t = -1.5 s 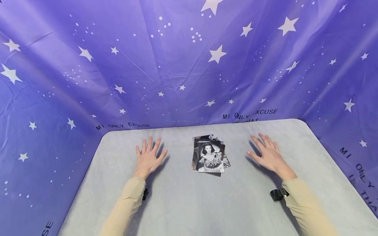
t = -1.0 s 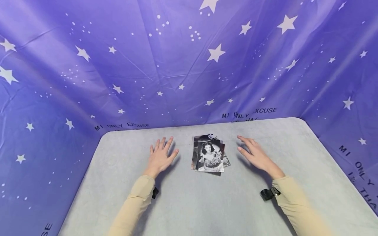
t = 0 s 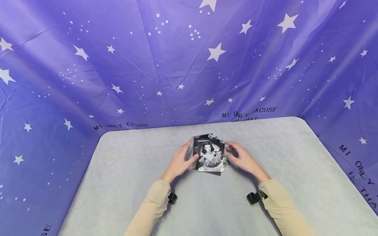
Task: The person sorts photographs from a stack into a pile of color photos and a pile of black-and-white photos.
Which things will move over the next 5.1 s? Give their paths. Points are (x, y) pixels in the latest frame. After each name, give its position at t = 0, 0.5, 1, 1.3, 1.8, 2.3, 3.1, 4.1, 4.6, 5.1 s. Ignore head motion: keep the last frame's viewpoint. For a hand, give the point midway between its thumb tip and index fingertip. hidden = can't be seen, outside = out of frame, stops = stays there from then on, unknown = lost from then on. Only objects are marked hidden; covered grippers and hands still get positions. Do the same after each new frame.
black-and-white portrait photo of a woman: (211, 157) (210, 157) (210, 158) (209, 157) (208, 152) (209, 150) (223, 150) (241, 150) (251, 154) (254, 155)
left hand: (197, 148) (202, 152) (203, 154) (202, 154) (201, 151) (201, 151) (214, 151) (234, 151) (244, 154) (247, 156)
right hand: (229, 149) (225, 152) (223, 154) (221, 153) (220, 150) (222, 150) (235, 150) (253, 149) (264, 153) (267, 155)

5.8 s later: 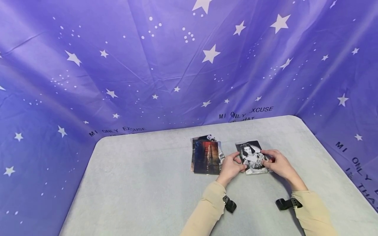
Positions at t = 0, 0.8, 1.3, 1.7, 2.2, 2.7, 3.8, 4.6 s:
left hand: (247, 160) (242, 158) (234, 158) (225, 158) (214, 158) (202, 158) (197, 158) (195, 159)
right hand: (266, 157) (264, 155) (259, 155) (249, 159) (239, 162) (231, 162) (221, 158) (218, 157)

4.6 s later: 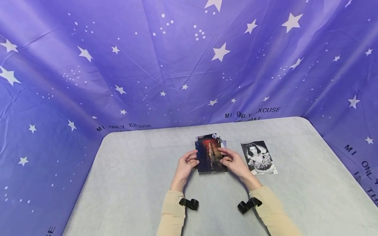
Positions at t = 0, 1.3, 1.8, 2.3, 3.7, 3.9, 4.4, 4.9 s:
red and dark blue landscape photo: (210, 155) (189, 153) (180, 157) (173, 161) (166, 166) stops
left hand: (200, 158) (179, 155) (170, 158) (164, 162) (156, 169) (155, 168) (156, 167) (159, 164)
right hand: (223, 156) (200, 152) (190, 157) (184, 161) (177, 167) (177, 167) (183, 167) (189, 165)

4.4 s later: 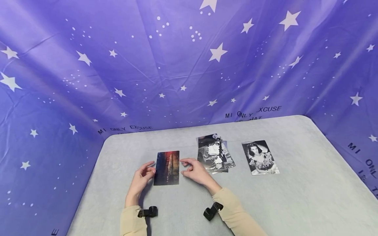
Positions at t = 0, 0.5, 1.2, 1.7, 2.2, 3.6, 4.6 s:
dark black-and-white photo with a bright patch: (211, 154) (211, 154) (211, 154) (211, 154) (211, 154) (211, 158) (219, 158)
left hand: (156, 168) (160, 166) (171, 164) (179, 163) (192, 162) (200, 161) (210, 159)
right hand: (183, 168) (189, 166) (200, 163) (213, 157) (226, 154) (224, 158) (232, 157)

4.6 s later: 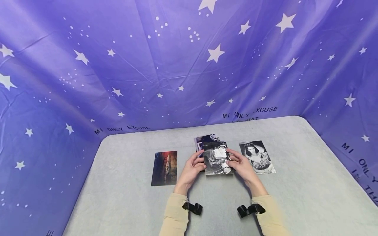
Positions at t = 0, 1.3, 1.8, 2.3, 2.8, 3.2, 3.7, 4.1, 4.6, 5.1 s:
dark black-and-white photo with a bright patch: (217, 158) (235, 158) (244, 158) (252, 160) (256, 160) stops
left hand: (207, 159) (227, 159) (235, 159) (243, 160) (249, 161) (250, 161) (251, 162) (248, 167) (239, 167) (228, 165)
right hand: (230, 157) (248, 157) (257, 157) (263, 159) (268, 158) (267, 159) (265, 158) (265, 157) (266, 156) (267, 154)

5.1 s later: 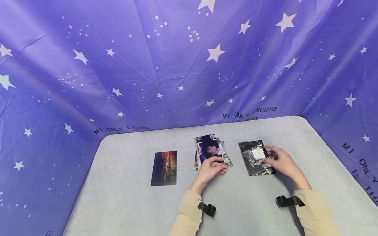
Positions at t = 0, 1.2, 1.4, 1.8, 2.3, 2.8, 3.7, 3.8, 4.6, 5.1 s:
purple-toned color portrait photo: (209, 149) (209, 149) (209, 149) (209, 150) (209, 150) (208, 152) (201, 157) (199, 158) (181, 161) (174, 164)
left hand: (227, 165) (202, 160) (200, 159) (197, 157) (198, 157) (196, 158) (193, 161) (191, 161) (175, 163) (167, 165)
right hand: (267, 154) (239, 156) (234, 156) (225, 154) (220, 153) (218, 153) (212, 157) (209, 158) (194, 162) (185, 165)

